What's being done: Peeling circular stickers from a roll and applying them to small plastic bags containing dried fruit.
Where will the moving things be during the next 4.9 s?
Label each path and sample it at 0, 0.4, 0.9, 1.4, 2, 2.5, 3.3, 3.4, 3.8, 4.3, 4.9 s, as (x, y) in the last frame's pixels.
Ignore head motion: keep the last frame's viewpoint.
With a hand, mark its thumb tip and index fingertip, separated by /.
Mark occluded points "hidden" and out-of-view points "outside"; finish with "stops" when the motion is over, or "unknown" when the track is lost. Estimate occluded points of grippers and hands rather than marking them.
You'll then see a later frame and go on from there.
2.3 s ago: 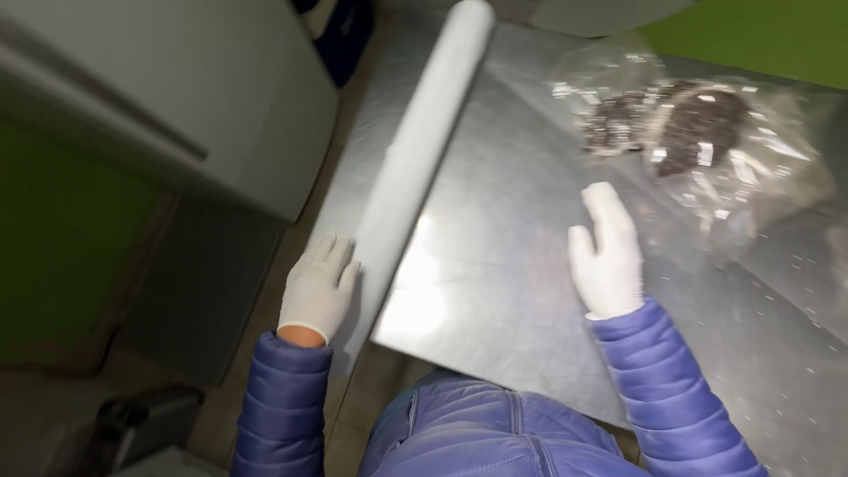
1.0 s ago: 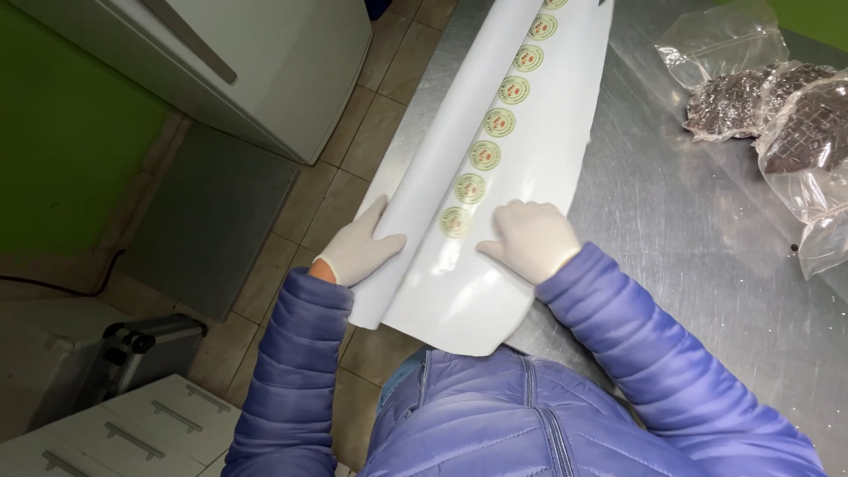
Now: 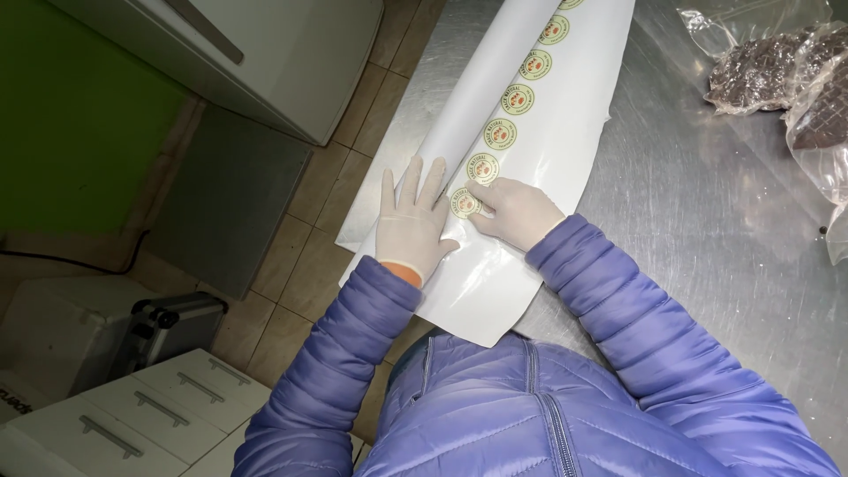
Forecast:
white roll of sticker sheet: (488, 139) (467, 147) (454, 158) (458, 159) (463, 165) stops
round green sticker: (465, 203) (465, 203) (465, 203) (465, 203) (465, 203) (465, 203) (465, 203) (465, 203) (435, 248) (437, 246) (440, 229)
left hand: (452, 249)/(440, 193) (375, 268)/(353, 219) (370, 273)/(350, 258) (426, 268)/(420, 226) (417, 252)/(428, 220) (425, 254)/(434, 230) (424, 262)/(429, 247) (422, 260)/(429, 250) (422, 256)/(422, 251) (429, 252)/(423, 249) (444, 279)/(439, 261)
right hand: (473, 219)/(468, 187) (465, 229)/(458, 201) (436, 264)/(429, 221) (427, 272)/(429, 227) (430, 271)/(434, 234) (432, 272)/(437, 239) (434, 272)/(432, 227) (435, 272)/(434, 229) (437, 270)/(438, 229) (437, 260)/(438, 238) (456, 230)/(457, 227)

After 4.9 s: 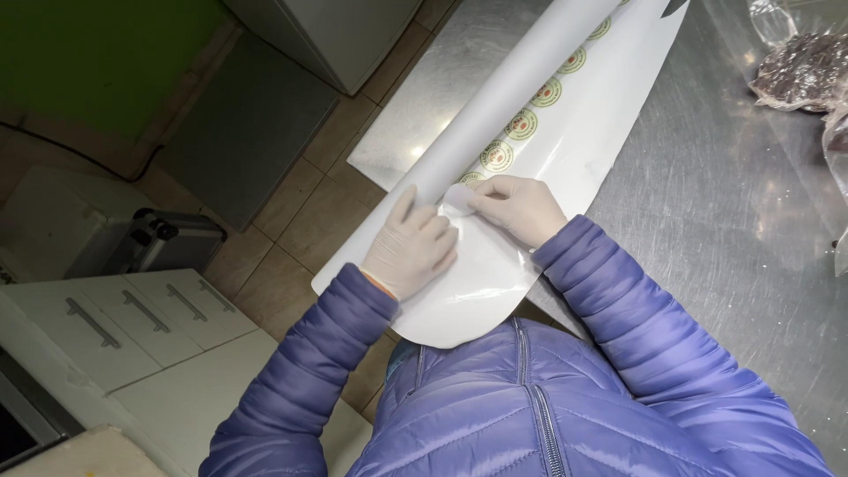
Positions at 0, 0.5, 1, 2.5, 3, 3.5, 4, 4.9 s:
white roll of sticker sheet: (497, 139) (512, 108) (635, 107) stops
round green sticker: (458, 199) (673, 197) outside outside outside outside outside outside
clear bag of dried fruit: (837, 146) (837, 146) (837, 146) (837, 146) (837, 146) (837, 146) outside (703, 287)
left hand: (453, 250)/(450, 232) (464, 205)/(469, 198) (614, 235)/(620, 227) (729, 278)/(712, 273) (822, 330)/(787, 316) outside outside (743, 249)/(750, 248)
right hand: (473, 204)/(474, 201) (611, 223)/(621, 209) (719, 279)/(709, 253) (811, 292)/(818, 269) outside outside outside outside

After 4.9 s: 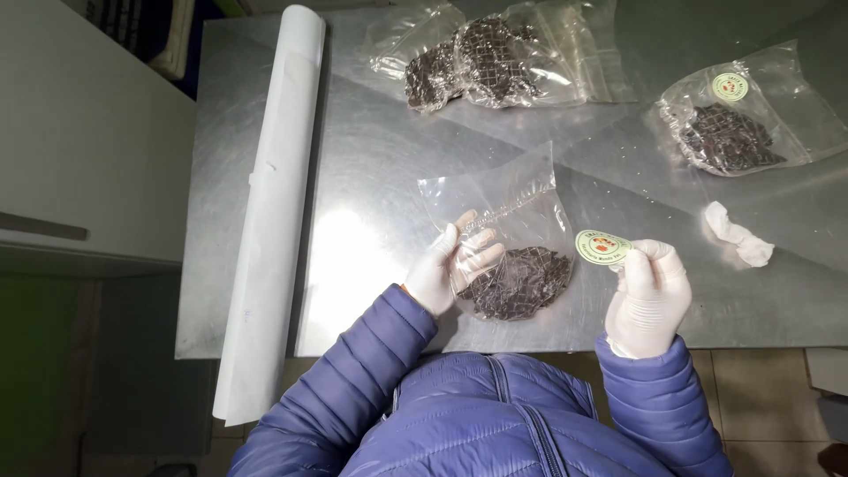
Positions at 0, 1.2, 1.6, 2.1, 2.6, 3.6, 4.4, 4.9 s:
round green sticker: (603, 246) (462, 219) (474, 204) (468, 213) (462, 263) (458, 262) (461, 259) (465, 253)
clear bag of dried fruit: (504, 245) (484, 253) (480, 252) (479, 251) (485, 249) stops
left hand: (451, 224)/(473, 213) (465, 296)/(462, 272) (466, 299)/(459, 271) (463, 282)/(450, 244) (464, 283)/(444, 240) (462, 285)/(442, 240) (455, 280)/(440, 236) (478, 318)/(462, 248)
right hand: (633, 254)/(636, 251) (481, 215)/(479, 222) (494, 200)/(489, 205) (491, 207)/(489, 214) (476, 247)/(472, 254) (472, 248)/(471, 256) (471, 246)/(476, 250) (475, 233)/(476, 243)

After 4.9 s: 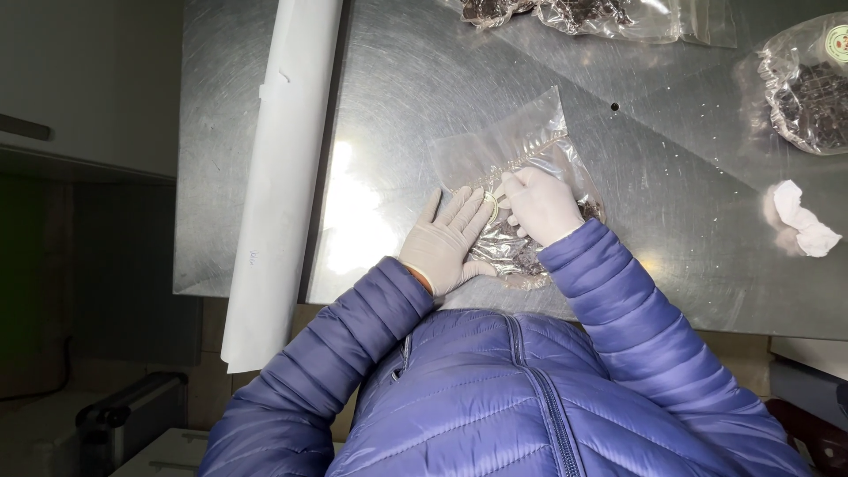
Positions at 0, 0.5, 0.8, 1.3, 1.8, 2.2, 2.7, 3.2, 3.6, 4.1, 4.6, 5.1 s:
round green sticker: (489, 205) (485, 209) (483, 211) (478, 214) (478, 214) (478, 214) hidden hidden hidden (703, 25) outside outside
clear bag of dried fruit: (514, 196) (506, 202) (502, 200) (507, 196) (506, 197) (510, 197) (506, 194) (495, 202) (482, 203) (723, 70) (778, 66) (778, 66)
clear bag of loose dried fruit: (610, 15) (610, 15) (610, 15) (610, 15) (610, 15) (610, 15) (610, 15) (610, 15) (610, 15) (610, 15) (610, 15) outside
left hand: (496, 278)/(485, 199) (488, 299)/(485, 203) (485, 304)/(490, 204) (483, 297)/(464, 210) (483, 297)/(471, 212) (483, 293)/(474, 213) (491, 298)/(485, 204) (484, 300)/(477, 199) (472, 299)/(465, 202) (473, 274)/(451, 185) (480, 262)/(454, 197) (490, 252)/(442, 156)
right hand: (503, 183)/(501, 194) (544, 182)/(538, 168) (519, 224)/(513, 194) (484, 241)/(489, 197) (495, 218)/(495, 183) (499, 215)/(493, 184) (534, 219)/(540, 186) (544, 216)/(579, 176) (536, 190)/(537, 170) (803, 107)/(795, 87) outside outside

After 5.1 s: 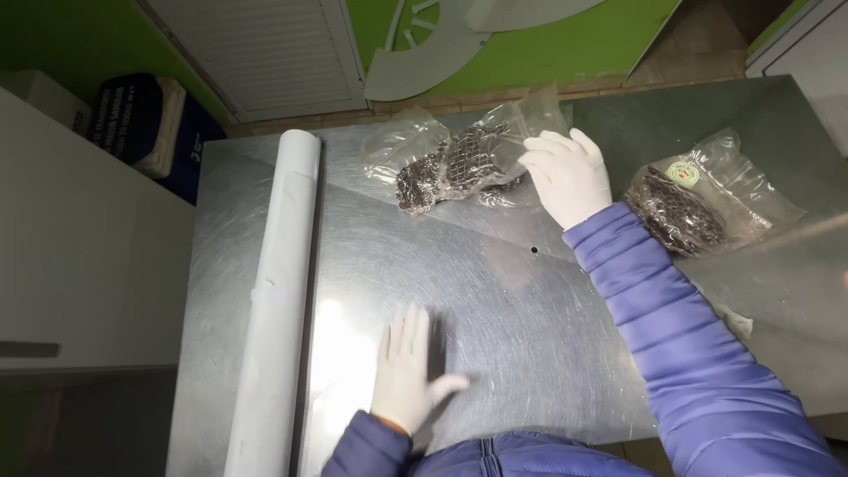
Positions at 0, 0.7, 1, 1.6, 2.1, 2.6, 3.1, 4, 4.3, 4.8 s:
white roll of sticker sheet: (278, 305) (278, 305) (278, 305) (278, 305) (290, 338) (280, 350) (261, 380) (246, 380) (248, 378) (255, 371)
clear bag of loose dried fruit: (490, 152) (448, 302) (442, 337) outside stops
left hand: (470, 385)/(420, 309) (416, 314)/(425, 296) (423, 343)/(435, 330) (306, 378)/(292, 357) (350, 429)/(345, 412) (250, 371)/(253, 323) (253, 407)/(248, 372) (267, 460)/(244, 439) (262, 453)/(249, 434) (260, 450)/(259, 428)
right hand: (533, 164)/(529, 160) (519, 264)/(519, 229) (515, 270)/(512, 268) (488, 298)/(496, 277) (330, 339)/(359, 276) (356, 371)/(331, 346) (305, 399)/(284, 393) (301, 438)/(283, 404) stops

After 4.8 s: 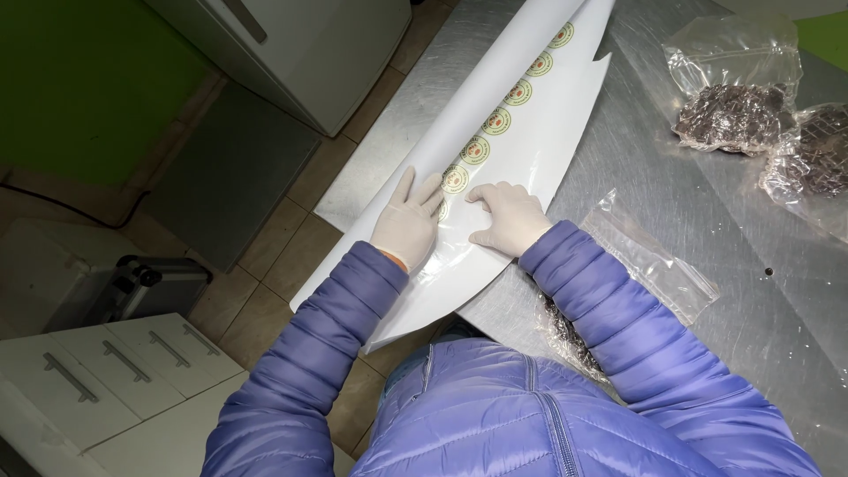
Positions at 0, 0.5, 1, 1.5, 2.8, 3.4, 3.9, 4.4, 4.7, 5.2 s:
white roll of sticker sheet: (470, 152) (472, 152) (474, 154) (449, 162) (453, 177) (457, 176) stops
left hand: (430, 223)/(436, 204) (429, 223)/(428, 226) (432, 223)/(431, 223) (339, 250)/(347, 204) (419, 248)/(423, 229) (414, 241)/(426, 225) (416, 242)/(425, 227) stops
right hand: (473, 241)/(471, 200) (474, 240)/(472, 199) (475, 240)/(473, 200) (471, 256)/(449, 213) (441, 271)/(441, 214) (443, 271)/(446, 215) stops

